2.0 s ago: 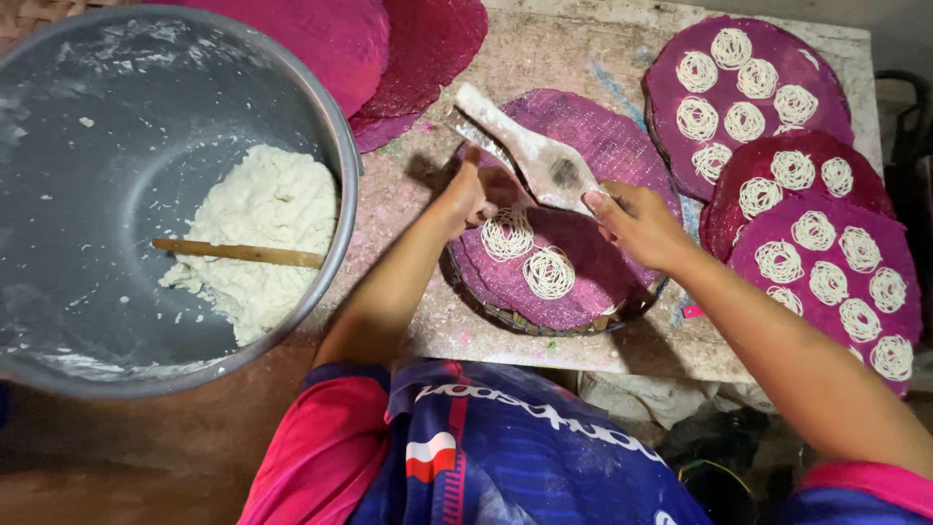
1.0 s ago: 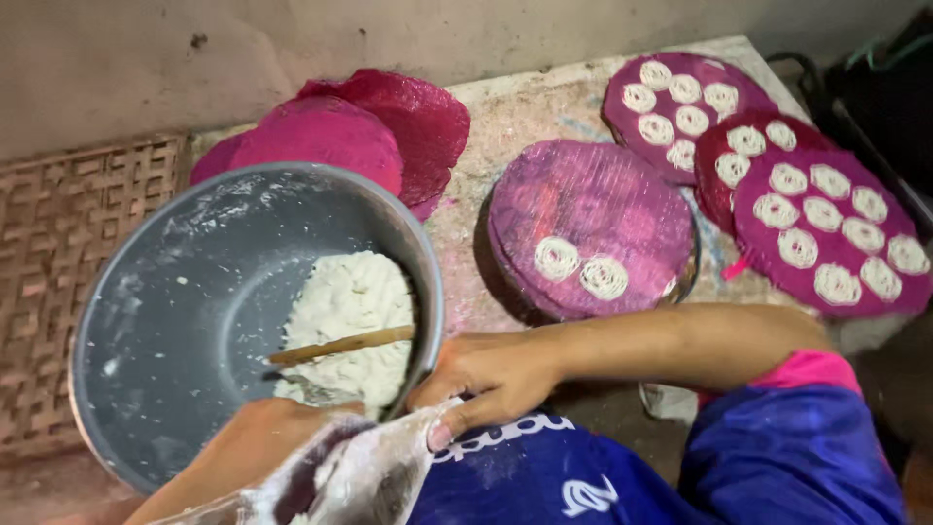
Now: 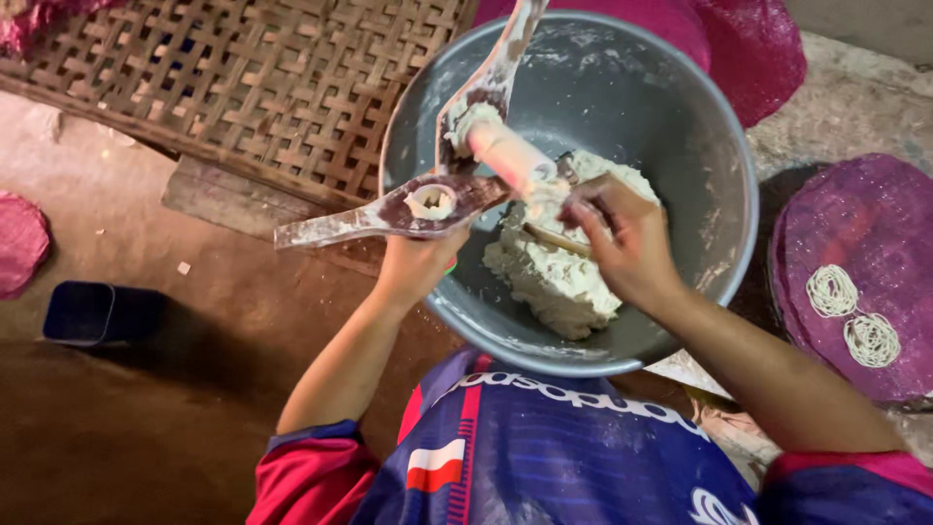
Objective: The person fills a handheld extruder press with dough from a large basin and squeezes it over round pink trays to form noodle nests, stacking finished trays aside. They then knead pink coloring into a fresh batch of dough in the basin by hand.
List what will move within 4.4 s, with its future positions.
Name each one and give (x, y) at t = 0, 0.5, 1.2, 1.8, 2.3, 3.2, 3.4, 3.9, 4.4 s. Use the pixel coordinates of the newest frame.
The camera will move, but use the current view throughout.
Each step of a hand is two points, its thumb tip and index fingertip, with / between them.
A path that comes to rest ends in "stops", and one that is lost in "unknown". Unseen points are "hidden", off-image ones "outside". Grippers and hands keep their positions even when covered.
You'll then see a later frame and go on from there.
wooden dough extruder press: (449, 182) (479, 172) (455, 184) (456, 187) (458, 181) (474, 185) (458, 168) (491, 161) (543, 118)
flat wooden spatula stick: (561, 242) (561, 242) (581, 250) (568, 250) (568, 250) (581, 251) (583, 251) (619, 232) (622, 188)
left hand: (468, 216)/(467, 201) (502, 197)/(482, 149) (478, 206)/(450, 149) (479, 205)/(451, 144) (482, 200)/(452, 144) (485, 222)/(468, 152) (478, 203)/(453, 147) (506, 193)/(475, 124) (544, 146)/(519, 52)
right hand: (572, 210)/(566, 205) (540, 213)/(529, 183) (614, 263)/(612, 253) (514, 302)/(512, 290) (494, 277)/(480, 267) (508, 262)/(506, 185) (603, 254)/(607, 229) (655, 255)/(634, 230) (626, 227)/(622, 194)

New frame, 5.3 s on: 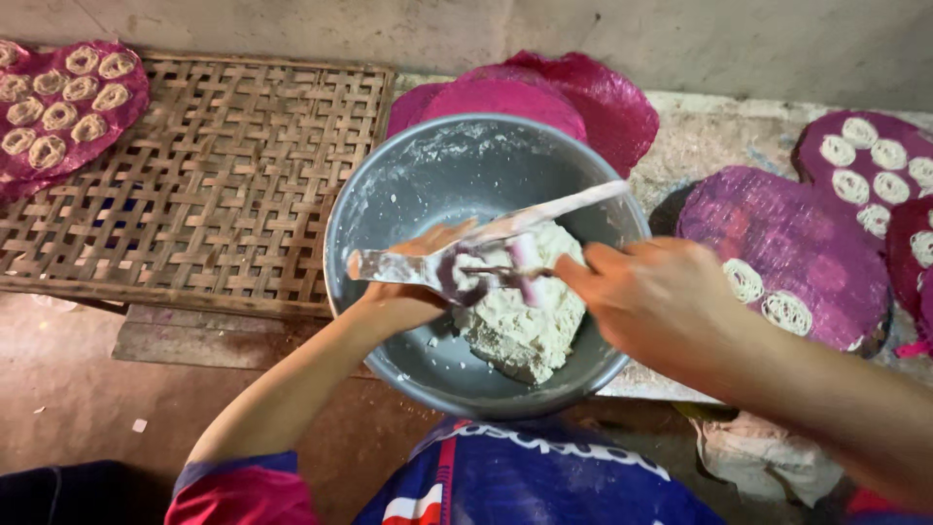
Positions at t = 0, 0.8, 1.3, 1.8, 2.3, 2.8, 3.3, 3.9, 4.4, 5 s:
wooden dough extruder press: (464, 262) (584, 269) (663, 352) (877, 287) (875, 288) (859, 277) (843, 276) (849, 283) (854, 257) (872, 237)
left hand: (474, 282)/(477, 220) (539, 334)/(561, 310) (639, 370)/(660, 337) (841, 280)/(863, 177) (764, 188)/(787, 199) (750, 183)/(772, 199) (743, 203)/(783, 229) (756, 200)/(810, 205) (738, 167)/(770, 186) (765, 152)/(793, 171)
right hand: (605, 298)/(576, 279) (698, 230)/(673, 136) (725, 381)/(749, 329) outside/(831, 331) (932, 316)/(894, 370) (914, 307)/(901, 365) (904, 302)/(901, 344) (929, 315)/(879, 356) (909, 277)/(902, 330) (916, 263)/(916, 305)

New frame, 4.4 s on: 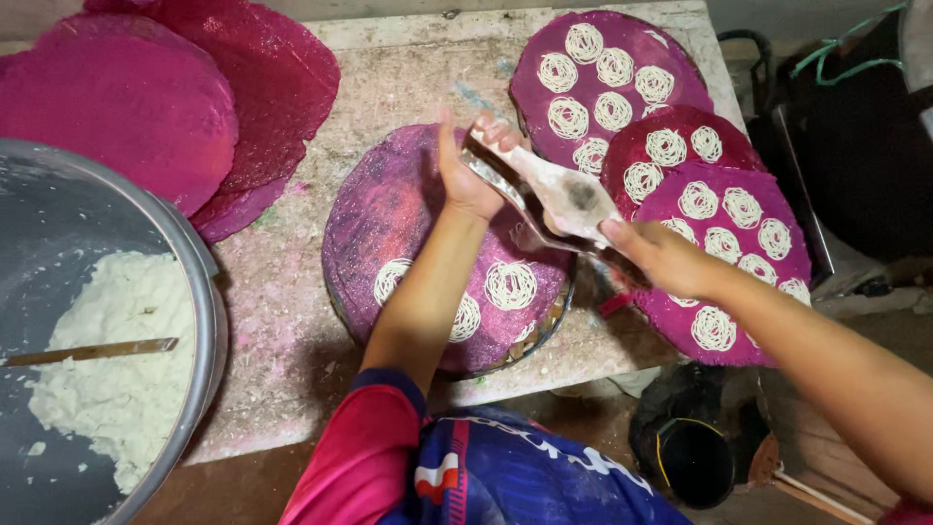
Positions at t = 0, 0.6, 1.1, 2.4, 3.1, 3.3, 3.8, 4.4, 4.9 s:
wooden dough extruder press: (569, 204) (581, 179) (584, 164) (502, 190) (518, 162) (497, 166) (395, 185) (411, 161) (422, 150)
left hand: (445, 112)/(479, 132) (459, 92)/(489, 114) (502, 149)/(522, 176) (366, 129)/(398, 153) (453, 185)/(449, 174) (379, 166)/(406, 157) (254, 144)/(292, 162) (275, 125)/(307, 142) (352, 148)/(397, 159)
right hand: (613, 221)/(624, 270) (624, 202)/(638, 241) (626, 191)/(625, 223) (542, 206)/(576, 231) (552, 183)/(561, 204) (537, 191)/(544, 225) (434, 188)/(451, 193) (448, 170)/(479, 181) (460, 158)/(485, 187)

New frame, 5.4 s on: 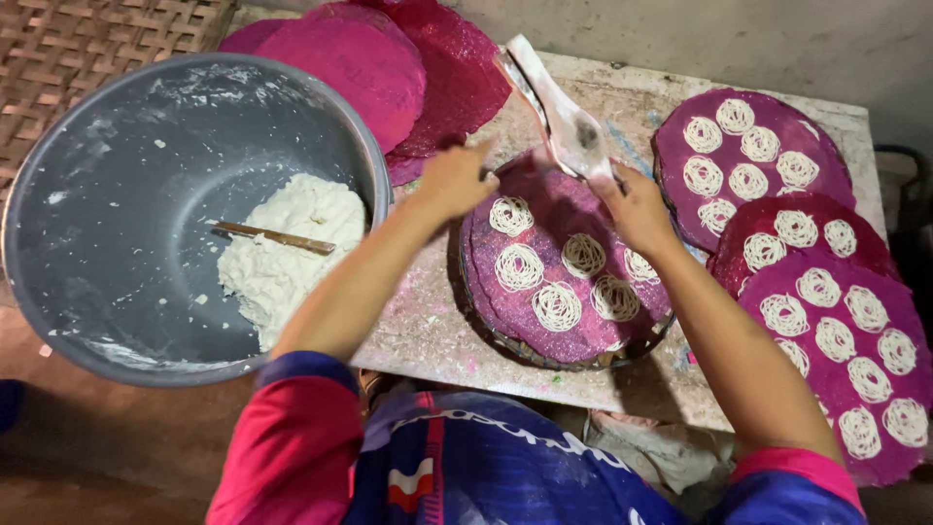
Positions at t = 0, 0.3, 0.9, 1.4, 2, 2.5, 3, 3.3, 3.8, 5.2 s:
wooden dough extruder press: (573, 139) (404, 258) (224, 298) (199, 214) (174, 238) (161, 230) (208, 239) (178, 231) (174, 216) (210, 222)
flat wooden spatula stick: (273, 238) (273, 238) (273, 238) (302, 236) (313, 234) (341, 337) (254, 247) (146, 242) (156, 204) (156, 230)
left hand: (497, 149)/(494, 134) (421, 235)/(465, 232) (178, 297)/(212, 287) (205, 259)/(210, 248) (190, 267)/(184, 242) (182, 253)/(164, 221) (236, 263)/(227, 213) (201, 254)/(197, 216) (200, 238)/(178, 178) (212, 232)/(217, 188)
right hand: (589, 176)/(591, 178) (489, 298)/(516, 238) (314, 350)/(333, 311) (354, 234)/(332, 203) (327, 299)/(333, 299) (370, 343)/(361, 334) (309, 257)/(315, 248) (246, 256)/(231, 244) (284, 234)/(273, 219) (231, 251)/(218, 235)

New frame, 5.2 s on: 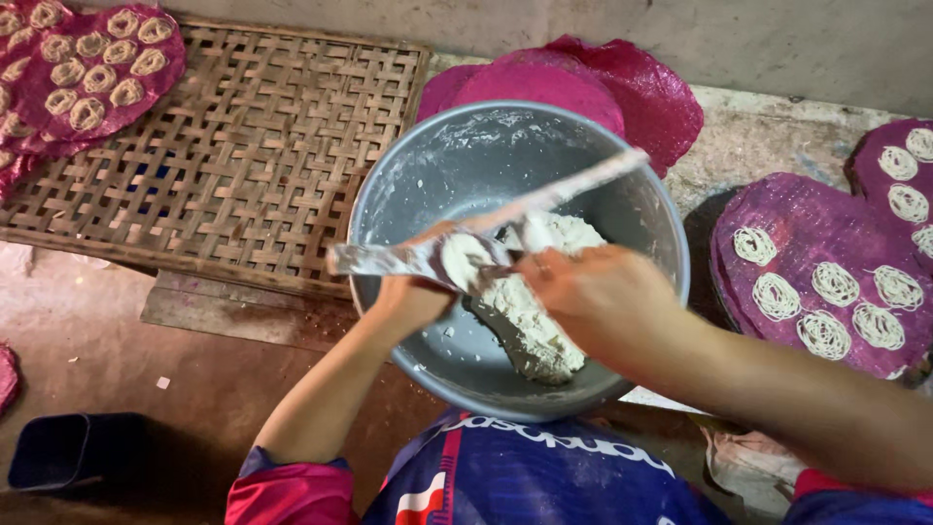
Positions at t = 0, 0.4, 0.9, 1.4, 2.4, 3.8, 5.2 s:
wooden dough extruder press: (464, 255) (428, 195) (410, 161) (768, 294) (891, 271) (826, 235) (875, 235)
flat wooden spatula stick: (510, 265) (489, 265) (513, 271) (533, 285) stops
left hand: (470, 264)/(466, 223) (452, 221)/(430, 164) (421, 193)/(408, 171) (672, 339)/(679, 303) (782, 162)/(835, 130) (724, 182)/(743, 210) (773, 130)/(797, 149)
right hand: (559, 284)/(546, 269) (519, 293)/(504, 254) (542, 298)/(527, 265) outside outside/(861, 327) (880, 257)/(852, 294) (929, 259)/(910, 309)

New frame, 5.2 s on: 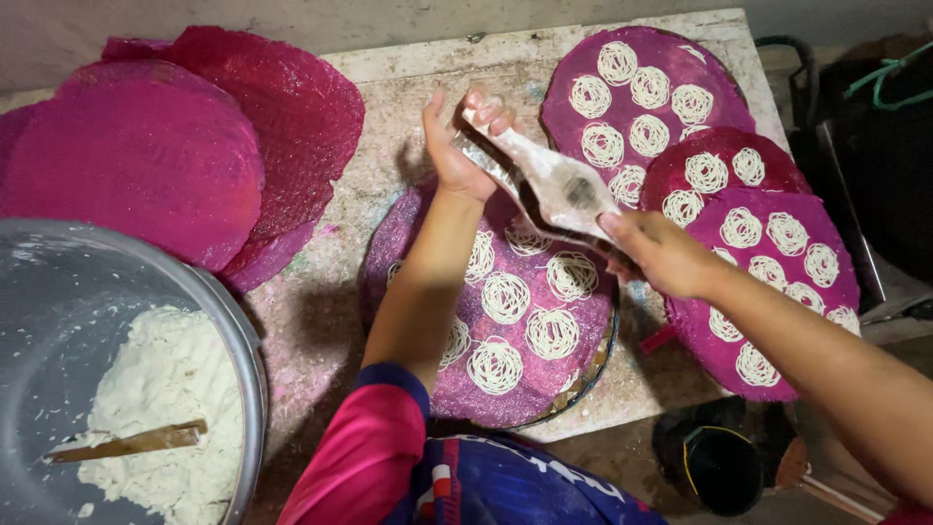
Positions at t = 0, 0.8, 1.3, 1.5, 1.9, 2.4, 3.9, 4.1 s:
wooden dough extruder press: (566, 197) (601, 170) (541, 172) (517, 171) (512, 162) (532, 149) (459, 172) (464, 149)
left hand: (440, 95)/(471, 114) (507, 149)/(526, 170) (384, 61)/(429, 87) (375, 75)/(414, 102) (374, 70)/(411, 94) (427, 91)/(480, 112) (326, 119)/(360, 138) (332, 102)/(367, 117)
right hand: (612, 216)/(619, 261) (642, 198)/(626, 211) (584, 188)/(586, 228) (562, 181)/(572, 218) (556, 172)/(566, 207) (575, 166)/(580, 187) (496, 180)/(511, 179) (504, 164)/(525, 162)

